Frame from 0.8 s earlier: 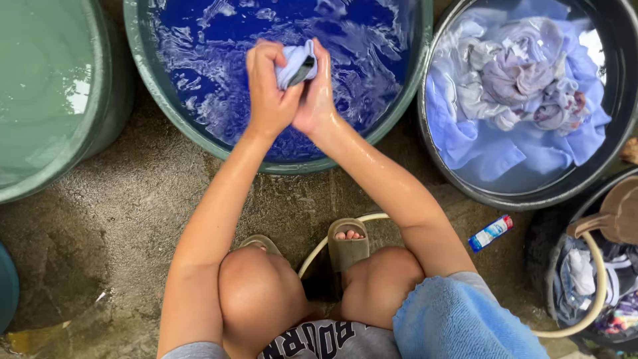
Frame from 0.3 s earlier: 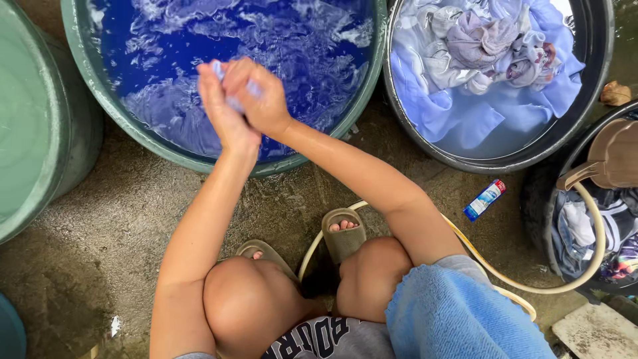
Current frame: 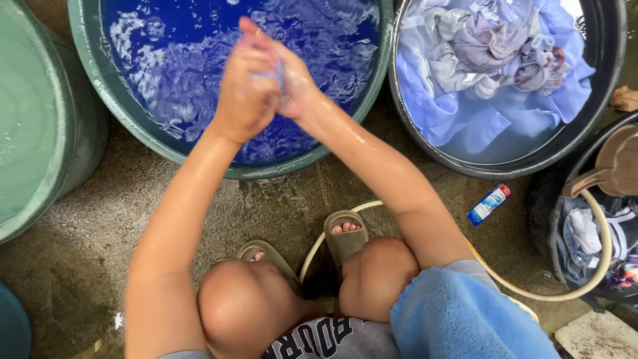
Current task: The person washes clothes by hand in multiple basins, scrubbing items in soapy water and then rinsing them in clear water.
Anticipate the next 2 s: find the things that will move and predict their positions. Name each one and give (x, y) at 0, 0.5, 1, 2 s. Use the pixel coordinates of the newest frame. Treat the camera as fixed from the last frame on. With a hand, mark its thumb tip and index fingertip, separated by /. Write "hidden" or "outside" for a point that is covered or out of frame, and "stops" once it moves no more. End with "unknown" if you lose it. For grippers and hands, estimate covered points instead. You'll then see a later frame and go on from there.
small lavender garment with dark patch: (276, 77) (441, 65) (424, 67) (429, 73)
left hand: (279, 88)/(275, 90) (438, 41)/outside (430, 113)/(448, 84) (436, 95)/(434, 83)
right hand: (262, 44)/(246, 35) (442, 19)/outside (423, 107)/(429, 93) (461, 44)/(482, 28)

